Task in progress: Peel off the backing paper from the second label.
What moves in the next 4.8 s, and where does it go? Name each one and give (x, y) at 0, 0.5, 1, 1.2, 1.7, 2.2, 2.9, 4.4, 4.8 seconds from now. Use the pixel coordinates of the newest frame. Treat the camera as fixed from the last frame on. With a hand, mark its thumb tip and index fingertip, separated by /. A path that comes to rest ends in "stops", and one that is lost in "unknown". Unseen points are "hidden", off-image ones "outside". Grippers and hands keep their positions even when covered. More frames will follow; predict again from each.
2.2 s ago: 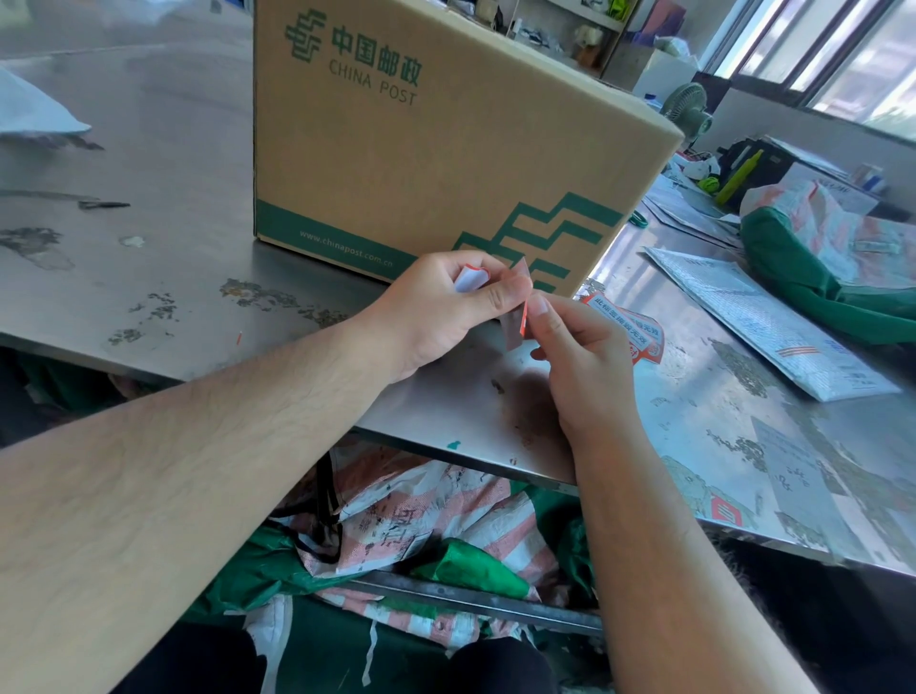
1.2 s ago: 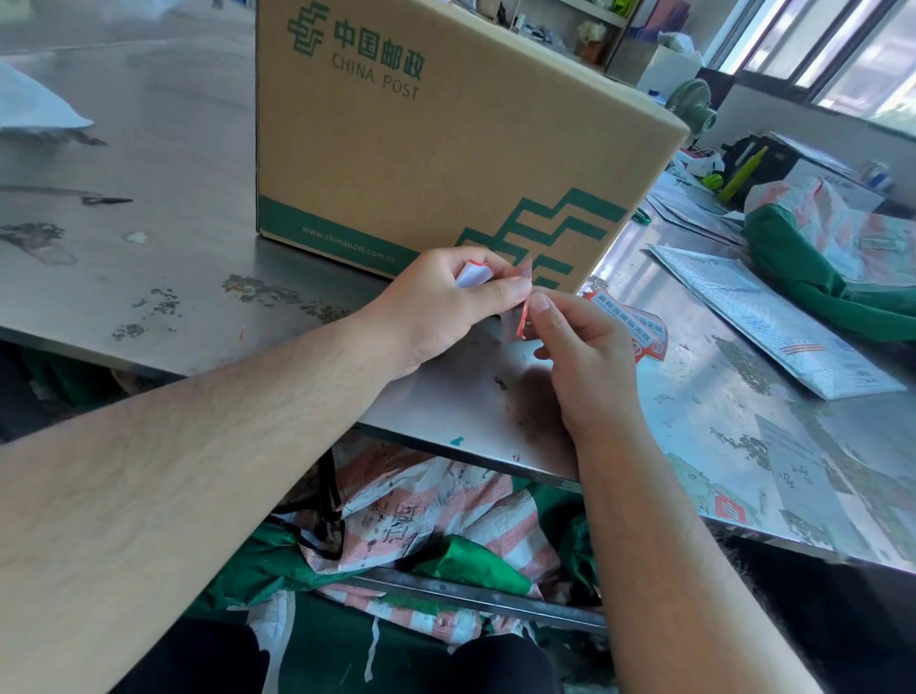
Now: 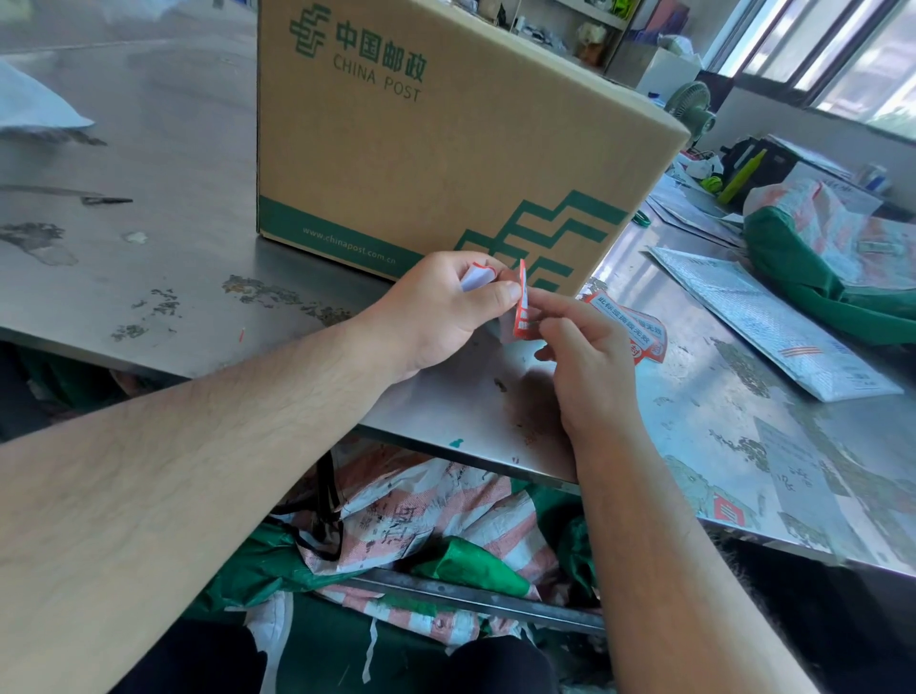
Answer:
red and white seal label: (520, 301) (515, 297) (529, 308) (529, 309) (540, 304) (543, 295) (545, 302) (581, 297) (531, 262)
crumpled white backing paper with red edges: (477, 276) (473, 276) (485, 293) (487, 295) (475, 275) (486, 292) (429, 236) (487, 283) (449, 247)
left hand: (516, 289)/(519, 303) (516, 285)/(517, 299) (537, 304)/(517, 322) (535, 309)/(520, 323) (509, 284)/(514, 309) (546, 306)/(520, 316) (444, 260)/(449, 243) (548, 292)/(536, 302) (504, 251)/(500, 261)
right hand: (546, 327)/(514, 290) (544, 340)/(506, 283) (553, 285)/(517, 314) (550, 290)/(519, 318) (563, 294)/(542, 318) (565, 291)/(533, 310) (598, 298)/(584, 315) (624, 281)/(564, 318) (534, 309)/(520, 289)

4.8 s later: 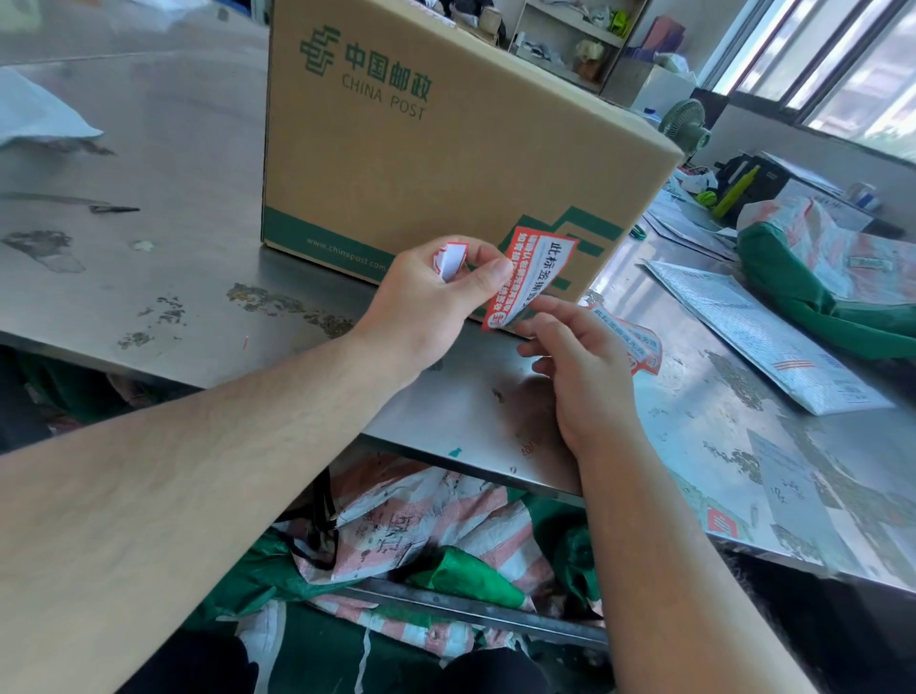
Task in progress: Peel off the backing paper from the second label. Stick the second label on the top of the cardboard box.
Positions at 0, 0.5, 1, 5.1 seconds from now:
red and white seal label: (530, 276) (542, 281) (538, 299) (505, 68)
right hand: (532, 322)/(518, 302) (538, 308)/(527, 317) (552, 320)/(536, 327) (506, 49)/(549, 84)

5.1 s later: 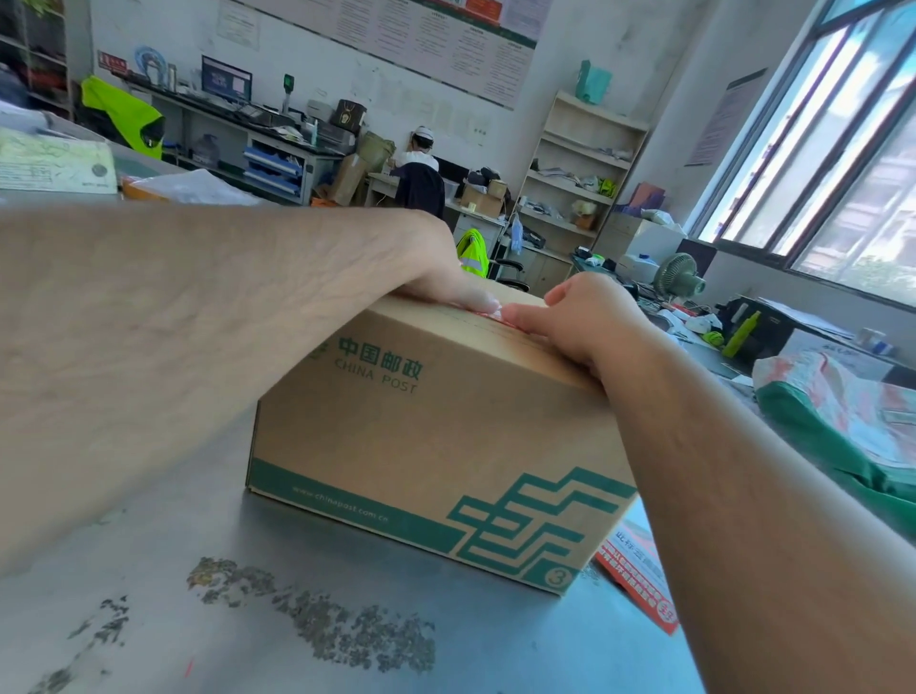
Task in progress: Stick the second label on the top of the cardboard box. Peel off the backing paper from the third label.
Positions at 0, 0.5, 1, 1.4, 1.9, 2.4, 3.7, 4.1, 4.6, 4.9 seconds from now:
red and white seal label: (638, 569) (638, 569) (638, 569) (638, 569) (638, 569) (648, 578) (500, 593) (510, 603) (502, 599) (492, 599)
crumpled white backing paper with red edges: hidden hidden hidden (355, 321) (524, 597) hidden (410, 550) (414, 558) (418, 558) (419, 569)
right hand: (500, 302)/(545, 318) (517, 315)/(543, 300) (541, 310)/(547, 312) (581, 391)/(591, 423) (677, 595)/(685, 601) (655, 576)/(708, 606) (527, 596)/(547, 566) (538, 597)/(544, 612) (537, 607)/(537, 609) (526, 629)/(494, 593)

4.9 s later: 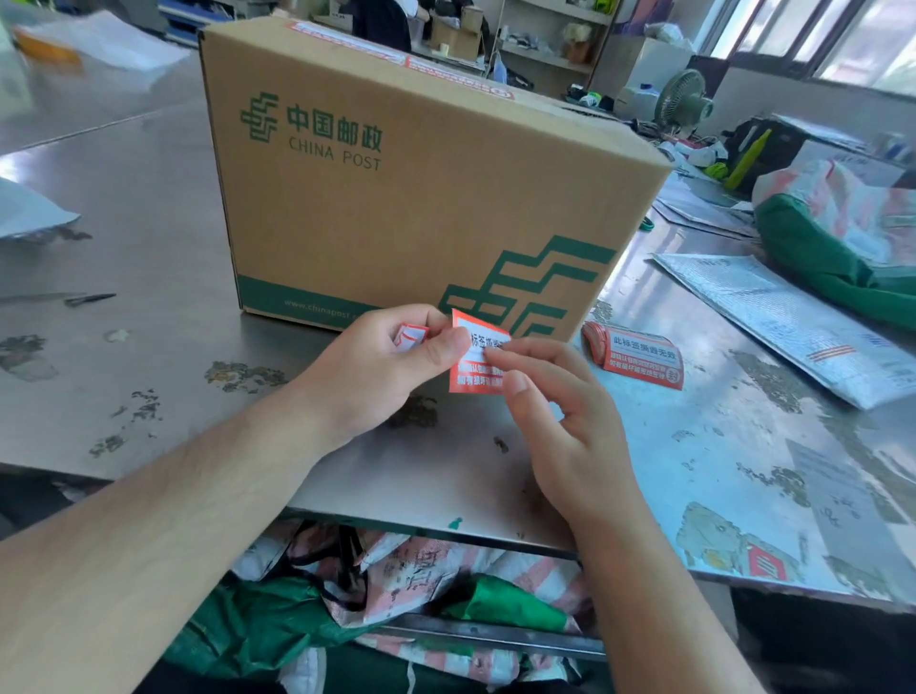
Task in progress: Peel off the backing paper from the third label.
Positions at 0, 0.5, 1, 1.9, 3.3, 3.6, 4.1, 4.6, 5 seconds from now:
red and white seal label: (479, 355) (484, 359) (483, 365) (485, 369) (483, 372) (479, 368) (474, 361) (473, 373) (479, 370)
crumpled white backing paper with red edges: (409, 336) (405, 339) (406, 341) (409, 343) (414, 346) (416, 344) (411, 339) (424, 350) (423, 351)
left hand: (475, 331)/(457, 364) (473, 327)/(482, 351) (465, 356)/(471, 361) (474, 356)/(471, 370) (466, 367)/(464, 368) (466, 365)/(468, 368) (460, 359)/(453, 366) (473, 369)/(478, 372) (470, 369)/(468, 374)

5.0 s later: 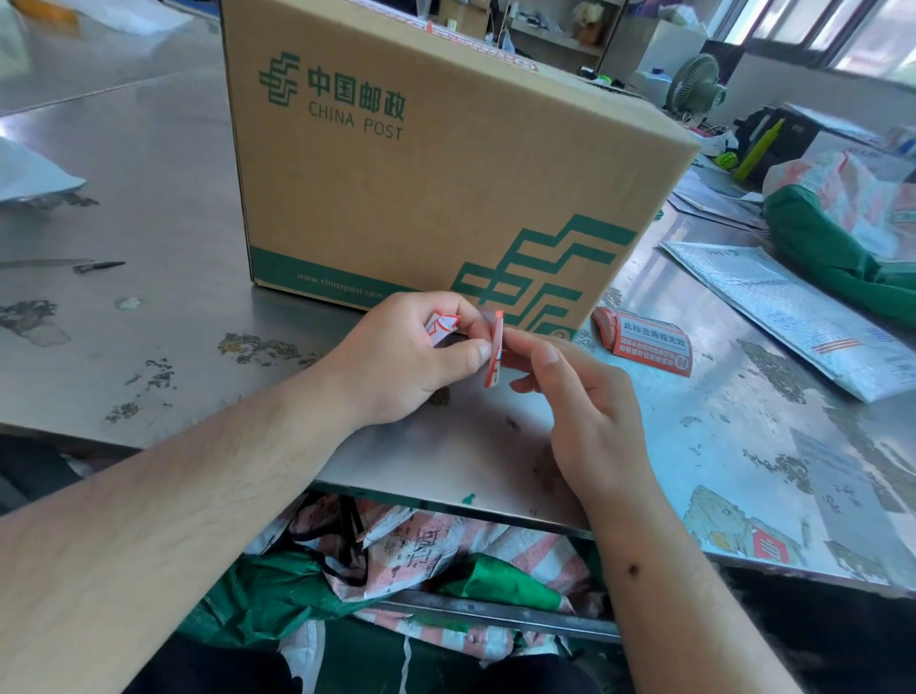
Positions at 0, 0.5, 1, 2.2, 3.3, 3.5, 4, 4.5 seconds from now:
red and white seal label: (494, 349) (503, 355) (507, 356) (506, 347) (542, 345) (539, 343) (533, 346) (543, 337)
crumpled white backing paper with red edges: (439, 328) (453, 344) (460, 352) (409, 296) (411, 284) (417, 287) (461, 353) (455, 345)
left hand: (486, 348)/(484, 352) (510, 365)/(499, 368) (511, 371)/(500, 376) (432, 304)/(427, 309) (419, 276)/(455, 259) (431, 283)/(468, 261) (520, 386)/(510, 352) (493, 342)/(486, 352)
right hand: (542, 347)/(498, 332) (547, 323)/(500, 341) (522, 338)/(503, 363) (551, 333)/(527, 358) (582, 336)/(562, 344) (580, 335)/(565, 347) (575, 335)/(558, 353) (591, 314)/(561, 339)

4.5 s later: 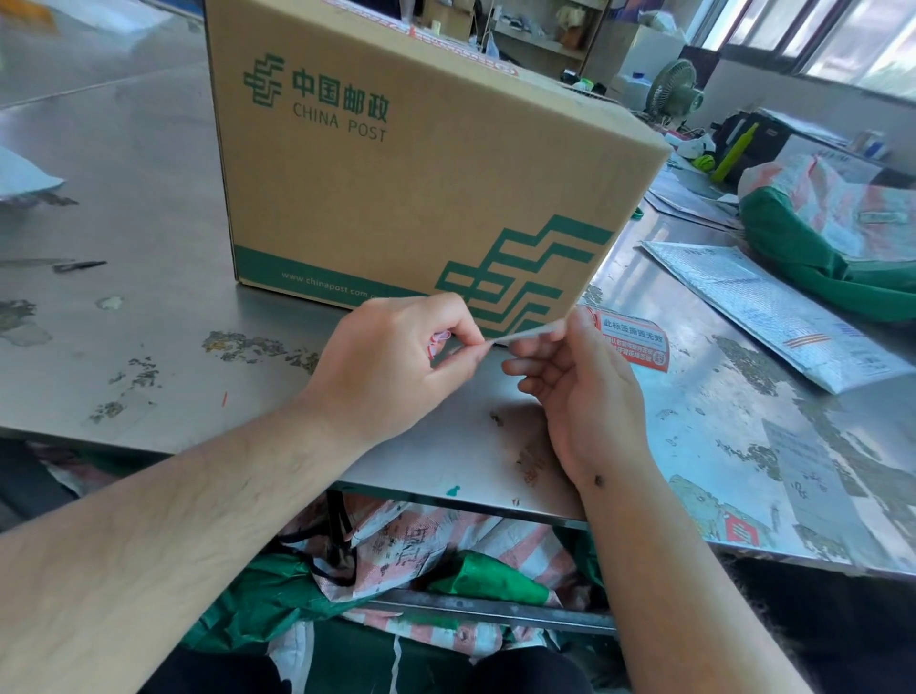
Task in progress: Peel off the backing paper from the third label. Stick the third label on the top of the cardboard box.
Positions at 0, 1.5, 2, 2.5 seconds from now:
red and white seal label: (524, 333) (530, 293) (553, 160) (600, 14)
crumpled white backing paper with red edges: (438, 342) (391, 295) (372, 88) outside
left hand: (476, 338)/(468, 348) (418, 279)/(449, 286) (433, 75)/(480, 116) outside/(517, 20)
right hand: (569, 311)/(542, 335) (554, 332)/(539, 339) (607, 204)/(609, 234) (654, 42)/(654, 75)

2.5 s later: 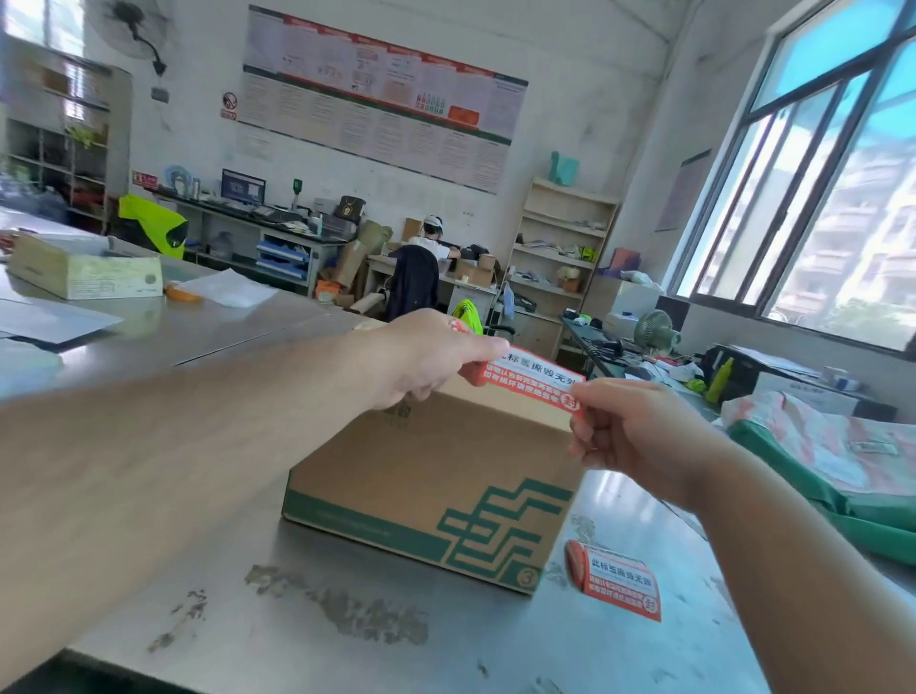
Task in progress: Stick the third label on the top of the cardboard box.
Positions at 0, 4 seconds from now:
right hand: (566, 392)/(567, 413) (542, 390)/(564, 418)

